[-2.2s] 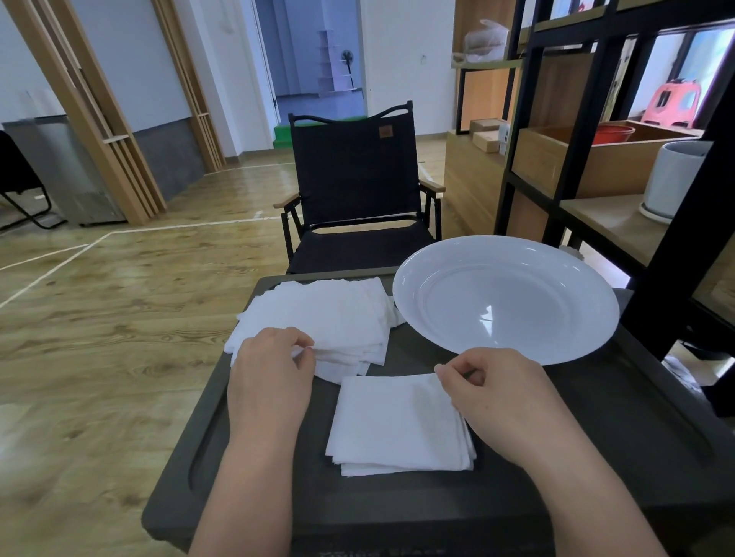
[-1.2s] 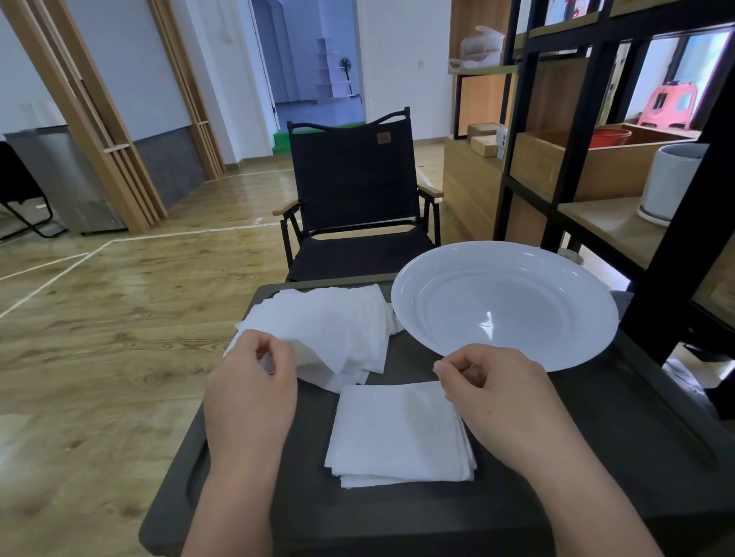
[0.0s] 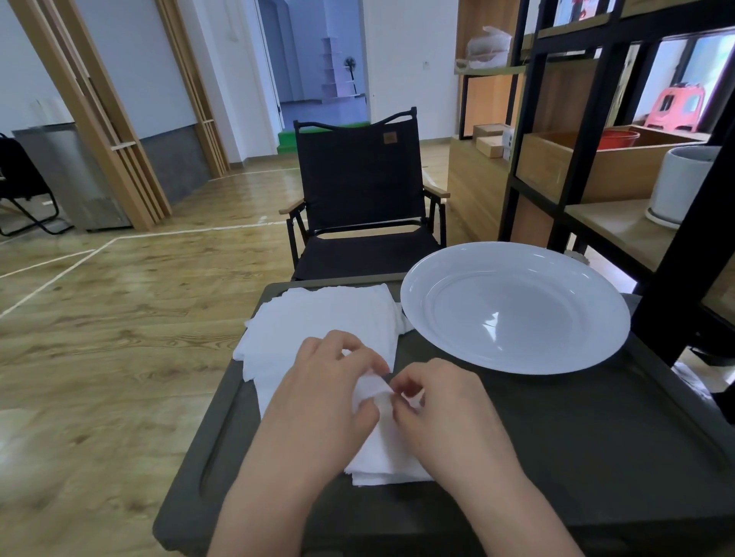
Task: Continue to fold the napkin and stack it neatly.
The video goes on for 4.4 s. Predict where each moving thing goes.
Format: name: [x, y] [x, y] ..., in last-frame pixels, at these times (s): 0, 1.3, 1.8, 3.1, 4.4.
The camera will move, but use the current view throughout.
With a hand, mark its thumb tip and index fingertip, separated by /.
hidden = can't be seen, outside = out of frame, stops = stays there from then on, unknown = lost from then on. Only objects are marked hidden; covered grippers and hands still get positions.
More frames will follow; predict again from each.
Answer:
white paper napkin: [379, 413] [457, 342] [468, 340] [434, 369] [411, 420]
white paper napkin: [271, 385] [344, 380] [324, 340] [319, 336] [319, 336]
left hand: [381, 388]/[397, 361] [375, 387]/[336, 337] [298, 343]/[321, 301] [402, 358]/[400, 334] [326, 361]/[318, 406]
right hand: [391, 383]/[383, 376] [495, 311]/[483, 288] [501, 316]/[477, 287] [442, 345]/[425, 332] [454, 378]/[457, 399]

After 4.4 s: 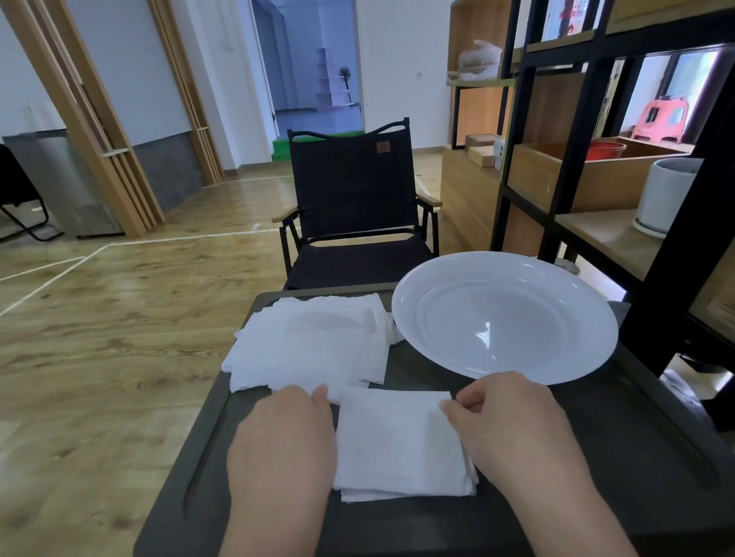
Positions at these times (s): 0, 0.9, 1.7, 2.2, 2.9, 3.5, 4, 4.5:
white paper napkin: [396, 440] [408, 453] [408, 453] [408, 453] [408, 453] [408, 453] [408, 453] hidden
white paper napkin: [304, 350] [304, 350] [311, 339] [359, 396] [399, 374] [388, 388] [405, 414] [407, 473]
left hand: [315, 373]/[306, 420] [316, 380]/[309, 359] [289, 343]/[298, 371] [317, 336]/[315, 381] [361, 349]/[361, 319] [364, 340]/[361, 344] [350, 378]/[326, 422] [307, 389]/[298, 435]
right hand: [444, 391]/[447, 412] [442, 373]/[443, 370] [433, 372]/[431, 362] [374, 388]/[387, 309] [421, 346]/[443, 278] [408, 369]/[411, 339] [440, 378]/[465, 417] [455, 399]/[463, 428]

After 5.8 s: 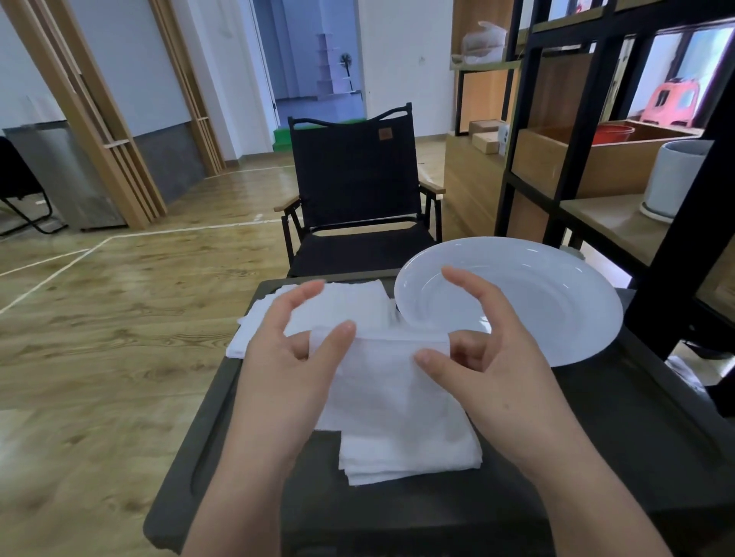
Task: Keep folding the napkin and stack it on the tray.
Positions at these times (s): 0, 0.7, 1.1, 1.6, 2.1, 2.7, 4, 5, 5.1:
white paper napkin: [381, 379] [408, 369] [404, 421] [404, 421] [404, 421] [404, 421] hidden hidden hidden
white paper napkin: hidden hidden [321, 323] [318, 325] [388, 340] [401, 363] [408, 421] [408, 421] hidden
white paper napkin: hidden hidden hidden hidden hidden hidden [319, 322] [348, 333] [378, 364]
left hand: [353, 319]/[337, 284] [364, 347]/[360, 323] [324, 344]/[314, 325] [311, 353]/[317, 323] [337, 302]/[370, 304] [378, 349]/[374, 331] [329, 354]/[315, 337] [312, 291]/[339, 288] [335, 309]/[360, 316]
right hand: [410, 349]/[442, 262] [443, 344]/[427, 369] [446, 379]/[466, 406] [447, 361]/[459, 382] [405, 351]/[448, 263] [424, 342]/[442, 268] [460, 337]/[461, 341] [410, 335]/[433, 283] [416, 331]/[437, 274]

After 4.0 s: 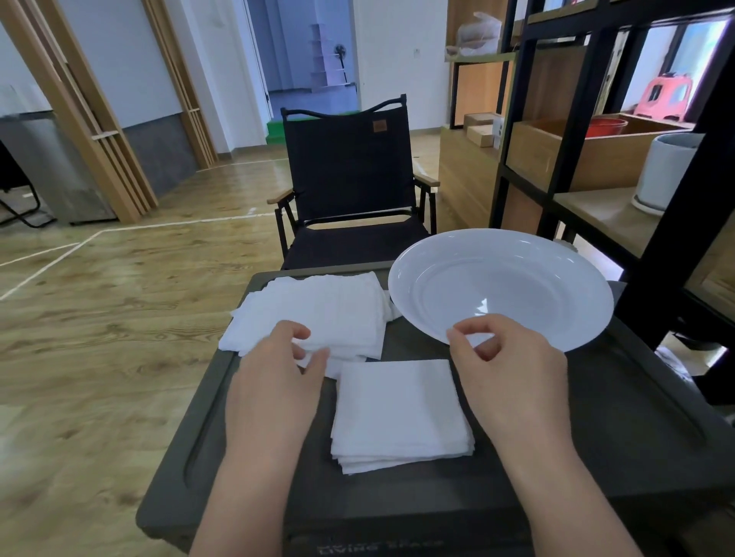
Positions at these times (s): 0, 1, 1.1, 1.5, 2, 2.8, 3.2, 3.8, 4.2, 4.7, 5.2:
white paper napkin: [312, 314] [340, 322] [370, 352] [396, 386] [397, 357] [399, 391] [391, 398] [399, 425] stops
white paper napkin: hidden hidden hidden hidden hidden hidden [318, 308] [326, 310] [364, 324] [396, 362] [400, 360]
left hand: [322, 345]/[308, 329] [304, 280]/[330, 277] [327, 299]/[352, 306] [345, 319]/[342, 293] [364, 335]/[369, 315] [351, 345]/[361, 358] [328, 338]/[317, 332] [322, 330]/[318, 306] [317, 294]/[314, 265] [368, 338]/[377, 279] [371, 332]/[372, 310]
right hand: [453, 327]/[453, 331] [403, 324]/[426, 272] [409, 320]/[430, 263] [419, 332]/[435, 280] [426, 326]/[427, 275] [432, 362]/[459, 391] [439, 374]/[460, 392] [447, 342]/[473, 367] [409, 316]/[430, 248] [425, 335]/[433, 255] [429, 319]/[433, 275]

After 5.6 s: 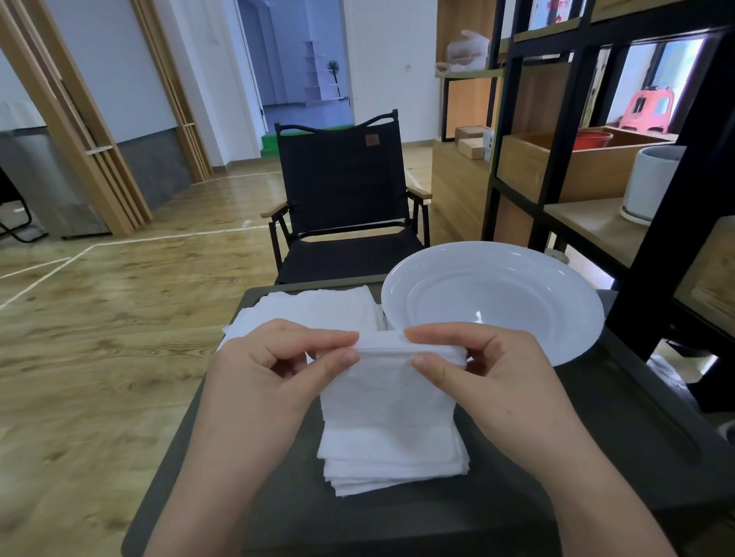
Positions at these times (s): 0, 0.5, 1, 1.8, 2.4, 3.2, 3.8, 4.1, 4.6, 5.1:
white paper napkin: [388, 377] [395, 384] [383, 416] [386, 419] [395, 421] [383, 419] stops
white paper napkin: hidden hidden hidden [302, 329] [302, 329] [302, 329] [320, 308] [347, 381] [389, 386] [388, 353]
left hand: [360, 359]/[362, 338] [355, 342]/[351, 359] [342, 359]/[318, 347] [316, 352]/[326, 394] [345, 362]/[337, 411] [304, 356]/[315, 338] [282, 305]/[291, 316] [276, 302]/[298, 305] [363, 365]/[362, 346] [342, 333]/[358, 353]
right hand: [410, 356]/[404, 339] [427, 341]/[418, 353] [427, 372]/[429, 374] [453, 387]/[487, 413] [449, 390]/[482, 413] [435, 391]/[470, 421] [399, 347]/[415, 300] [368, 374]/[400, 278] [403, 345]/[426, 273] [426, 339]/[405, 339]

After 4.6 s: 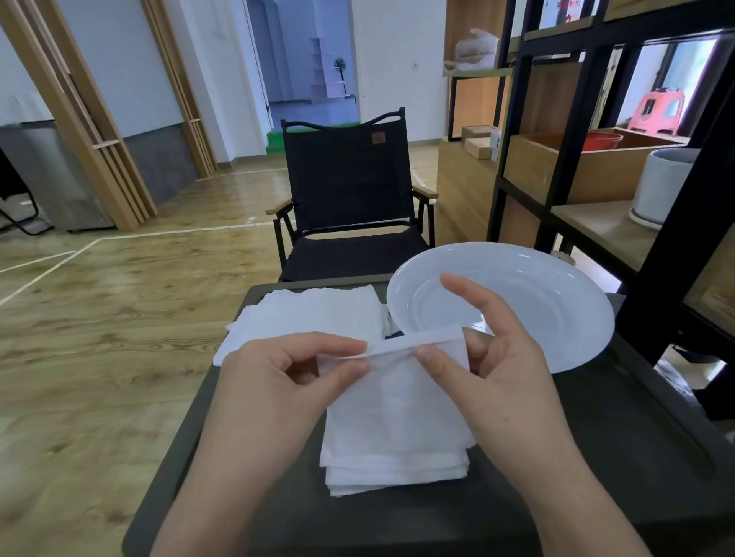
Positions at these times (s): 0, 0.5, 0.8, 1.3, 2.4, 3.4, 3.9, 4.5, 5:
white paper napkin: [396, 388] [394, 356] [389, 418] [388, 459] [388, 459] [388, 459] [388, 459] [388, 459] hidden
white paper napkin: hidden hidden [309, 325] [309, 325] [312, 332] [393, 381] [388, 370] [384, 413] [395, 426]
left hand: [370, 366]/[369, 347] [349, 333]/[365, 354] [334, 380]/[326, 424] [319, 365]/[320, 338] [316, 360]/[328, 351] [371, 343]/[358, 315] [345, 343]/[345, 352] [336, 386]/[307, 425] [329, 371]/[319, 417]
right hand: [411, 347]/[436, 274] [435, 341]/[413, 340] [433, 377]/[476, 414] [416, 411]/[443, 414] [424, 368]/[461, 396] [406, 354]/[442, 264] [403, 364]/[410, 338] [422, 391]/[423, 369] [441, 365]/[446, 351]

